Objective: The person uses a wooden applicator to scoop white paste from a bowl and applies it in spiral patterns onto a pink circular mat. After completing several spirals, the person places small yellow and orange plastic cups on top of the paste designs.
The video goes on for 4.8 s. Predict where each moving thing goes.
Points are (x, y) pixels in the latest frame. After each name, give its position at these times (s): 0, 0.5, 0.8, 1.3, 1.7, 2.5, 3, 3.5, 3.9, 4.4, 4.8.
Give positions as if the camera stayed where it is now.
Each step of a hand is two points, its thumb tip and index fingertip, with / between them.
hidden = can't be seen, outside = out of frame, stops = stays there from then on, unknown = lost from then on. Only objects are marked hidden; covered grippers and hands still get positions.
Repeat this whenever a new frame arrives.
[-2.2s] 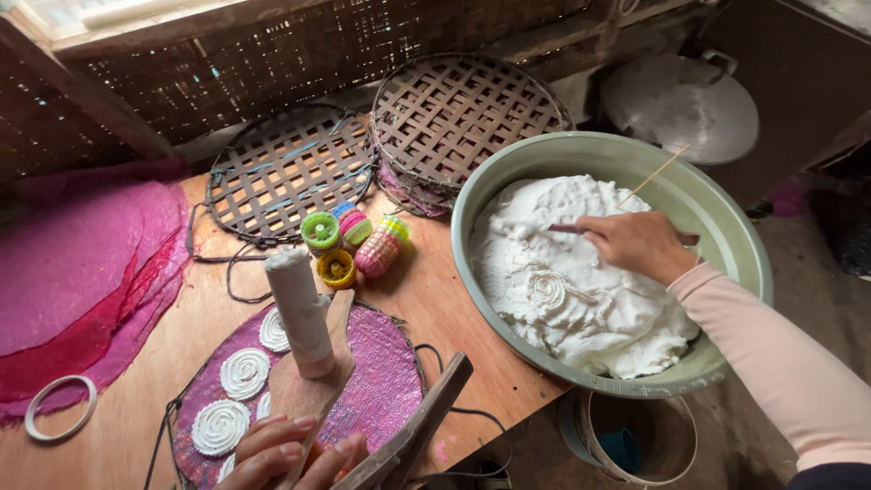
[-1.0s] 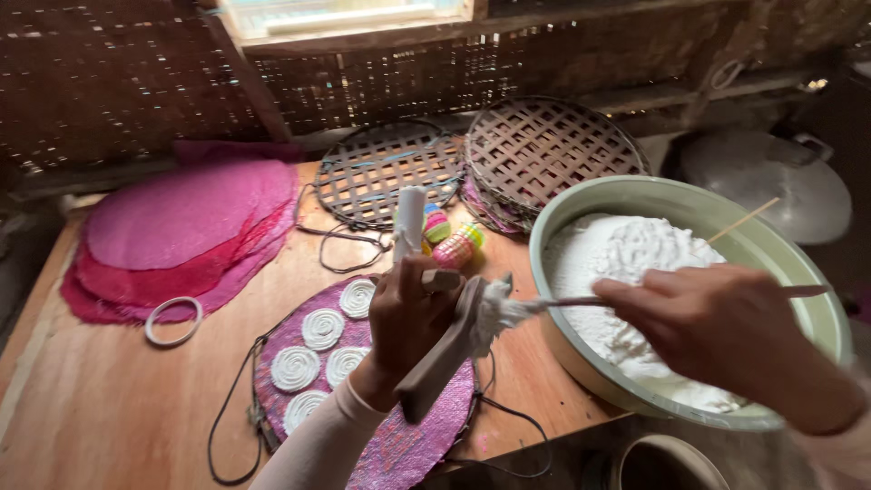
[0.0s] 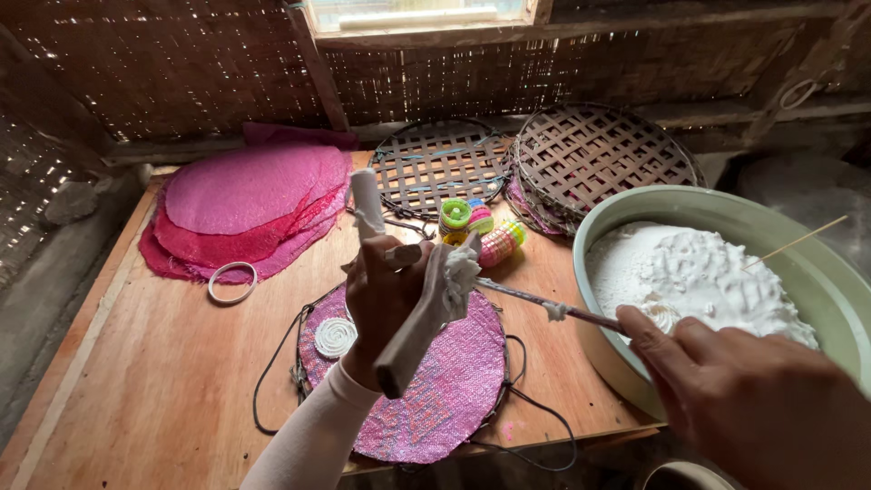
wooden plunger with white piston: (370, 225) (365, 230) (374, 251) (433, 281) (476, 378) (469, 319) (434, 326) (437, 318) (349, 319) (470, 362) (423, 337)
wooden press barrel with handles: (438, 297) (428, 294) (429, 308) (315, 307) (340, 350) (399, 388) (414, 382) (406, 370) (346, 374) (415, 388) (381, 372)
long wooden spatula: (599, 321) (598, 357) (515, 336) (712, 335) (704, 329) (704, 329) (704, 329) (704, 329) (704, 329) (704, 329) hidden
left hand: (443, 262)/(430, 248) (431, 256)/(415, 247) (471, 258)/(452, 245) (366, 279)/(345, 269) (395, 296)/(375, 282) (418, 402)/(409, 383) (433, 389)/(432, 393) (428, 396)/(428, 379) (379, 397)/(365, 376) (447, 401)/(433, 369) (179, 331)/(255, 260)
right hand: (659, 365)/(624, 310) (636, 378)/(604, 326) (546, 366)/(546, 339) (731, 351)/(733, 336) (501, 340)/(471, 348) (462, 357)/(457, 302) (480, 317)/(449, 336) (472, 346)/(462, 338) (671, 265)/(665, 250) (527, 391)/(489, 406) (523, 355)/(516, 372)

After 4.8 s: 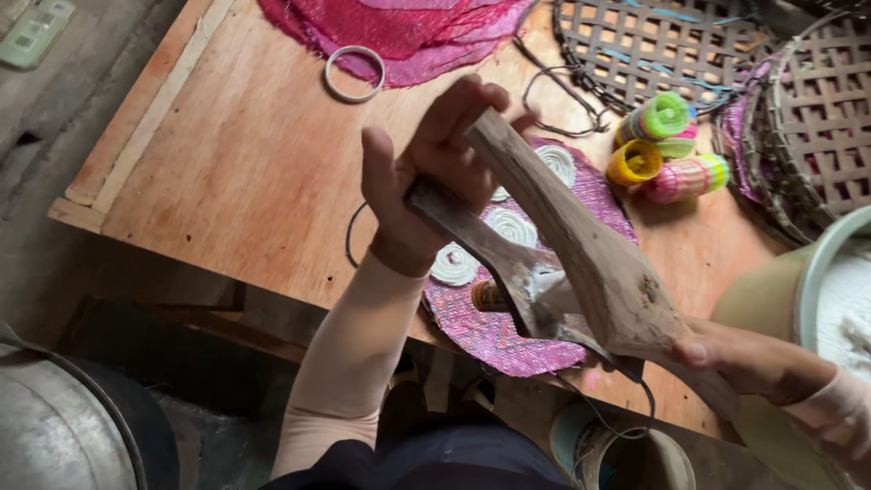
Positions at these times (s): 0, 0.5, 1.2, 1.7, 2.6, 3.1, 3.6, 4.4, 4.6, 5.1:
wooden plunger with white piston: (612, 283) (568, 286) (581, 287) (566, 289) (589, 308) (544, 288) (595, 300) (612, 295) (622, 295) (651, 289)
wooden press barrel with handles: (533, 289) (516, 300) (520, 300) (500, 294) (515, 306) (477, 290) (539, 302) (557, 283) (569, 275) (598, 273)
left hand: (350, 130)/(481, 71) (411, 189)/(453, 165) (394, 172)/(454, 139) (350, 168)/(423, 114) (385, 192)/(451, 149) (323, 174)/(397, 124) (428, 167)/(496, 141) (514, 277)/(509, 284) (513, 290)/(496, 295) (526, 368)/(528, 336)
right hand: (682, 346)/(634, 339) (643, 319)/(617, 339) (647, 318)/(627, 333) (640, 322)/(627, 323) (652, 347)/(633, 343) (615, 328)/(600, 321) (649, 349)/(628, 343) (652, 348)/(624, 350) (659, 348)/(627, 345) (681, 347)/(636, 341)

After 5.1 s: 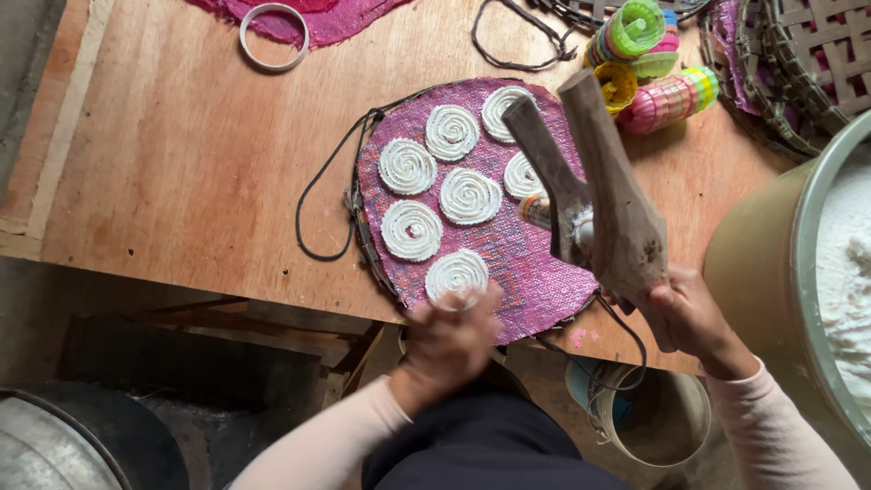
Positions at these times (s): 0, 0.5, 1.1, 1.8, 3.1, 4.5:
wooden plunger with white piston: (626, 229) (648, 227) (597, 237) (525, 221) (540, 213) (549, 223)
wooden press barrel with handles: (569, 218) (588, 217) (527, 234) (489, 242) (462, 211) (466, 208)
round pink mat on woven tray: (483, 211) (474, 211) (452, 199) stops
left hand: (501, 327)/(499, 295) (537, 333)/(543, 321) (399, 168)/(426, 96) (367, 133)/(394, 154) (317, 109)/(372, 95) (364, 114)/(413, 102)
right hand: (657, 288)/(616, 284) (680, 294)/(625, 288) (654, 291)/(612, 289) (590, 231)/(596, 276) (612, 233)/(630, 246) (598, 245)/(620, 248)

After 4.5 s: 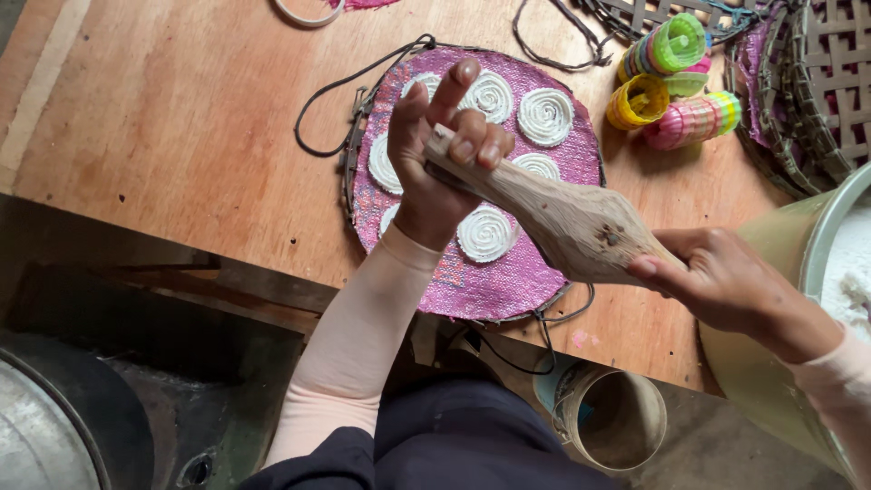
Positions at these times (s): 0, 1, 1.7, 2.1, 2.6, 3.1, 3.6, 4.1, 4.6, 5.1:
wooden plunger with white piston: (581, 229) (549, 197) (510, 217) (653, 359) (689, 445) (730, 325) (684, 273) (648, 267) (801, 222) outside
wooden press barrel with handles: (497, 201) (493, 189) (532, 264) (567, 328) (548, 348) (612, 453) (620, 386) (620, 391) (753, 321) outside
left hand: (413, 87)/(466, 83) (470, 216)/(464, 216) (529, 254)/(496, 183) (610, 347)/(600, 305) (536, 370)/(536, 340) (686, 435)/(683, 415) (629, 344)/(678, 324) (620, 349)/(636, 330) (790, 292)/(799, 248) outside
right hand: (623, 258)/(640, 265) (590, 236)/(592, 245) (579, 260)/(567, 258) outside/(805, 69) (665, 481)/outside outside outside outside outside/(859, 385) outside

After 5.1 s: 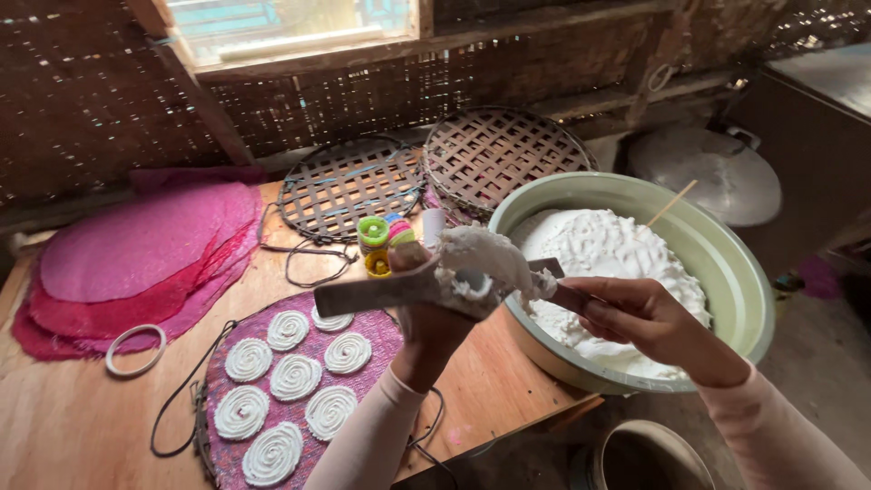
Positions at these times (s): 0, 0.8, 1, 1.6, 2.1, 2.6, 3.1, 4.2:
wooden plunger with white piston: (431, 238) (441, 199) (413, 198) (407, 204) (443, 263) (513, 331) (440, 349) (478, 288)
wooden press barrel with handles: (456, 283) (492, 228) (458, 226) (451, 246) (347, 261) (297, 321) (364, 419) (432, 309)
long wooden spatula: (578, 301) (607, 286) (614, 278) (558, 278) (666, 315) (649, 291) stops
round pink mat on woven tray: (310, 395) (310, 395) (310, 395) (310, 395) (310, 395) (310, 395) (310, 395) (328, 406)
left hand: (487, 275)/(471, 259) (515, 225)/(495, 204) (486, 224)/(466, 209) (480, 239)/(468, 222) (377, 251)/(372, 237) (358, 324)/(338, 302) (393, 445)/(378, 411) (433, 448)/(423, 429)
right hand: (594, 311)/(566, 288) (588, 277)/(569, 255) (618, 274)/(609, 252) (570, 299)/(564, 273) (593, 289)/(583, 281) (526, 318)/(495, 333) (454, 431)/(455, 330) (485, 361)/(457, 330)

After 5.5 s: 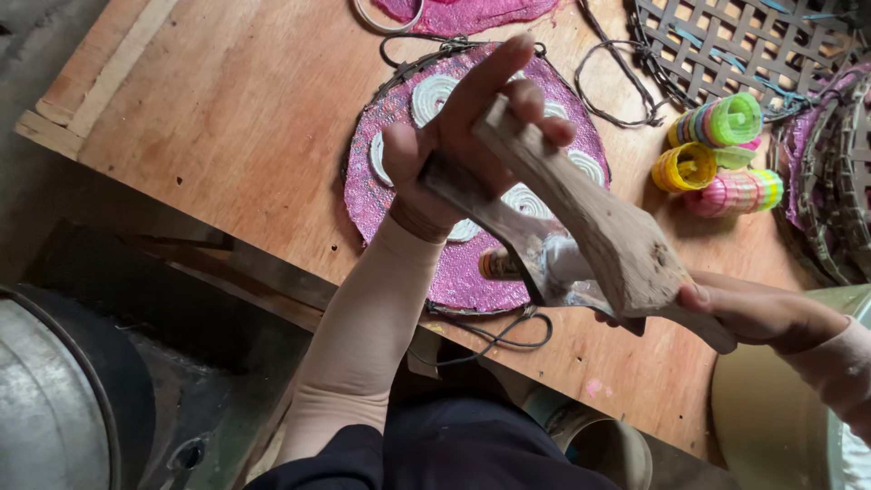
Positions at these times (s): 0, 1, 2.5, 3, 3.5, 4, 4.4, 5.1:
wooden plunger with white piston: (619, 252) (571, 248) (581, 268) (541, 250) (586, 273) (634, 294) (665, 306) (611, 267)
wooden press barrel with handles: (544, 265) (517, 259) (515, 270) (440, 226) (516, 261) (553, 294) (592, 302) (559, 250)
left hand: (380, 127)/(522, 50) (405, 140)/(447, 101) (409, 154)/(451, 113) (347, 129)/(391, 85) (429, 133)/(477, 109) (450, 112)/(456, 144) (519, 222)/(525, 221) (522, 241)/(515, 240)
right hand: (695, 293)/(626, 306) (627, 294)/(604, 296) (633, 318)/(624, 307) (605, 302)/(590, 269) (633, 325)/(621, 308) (698, 366)/(649, 346) (712, 372)/(657, 362) (638, 315)/(597, 314)

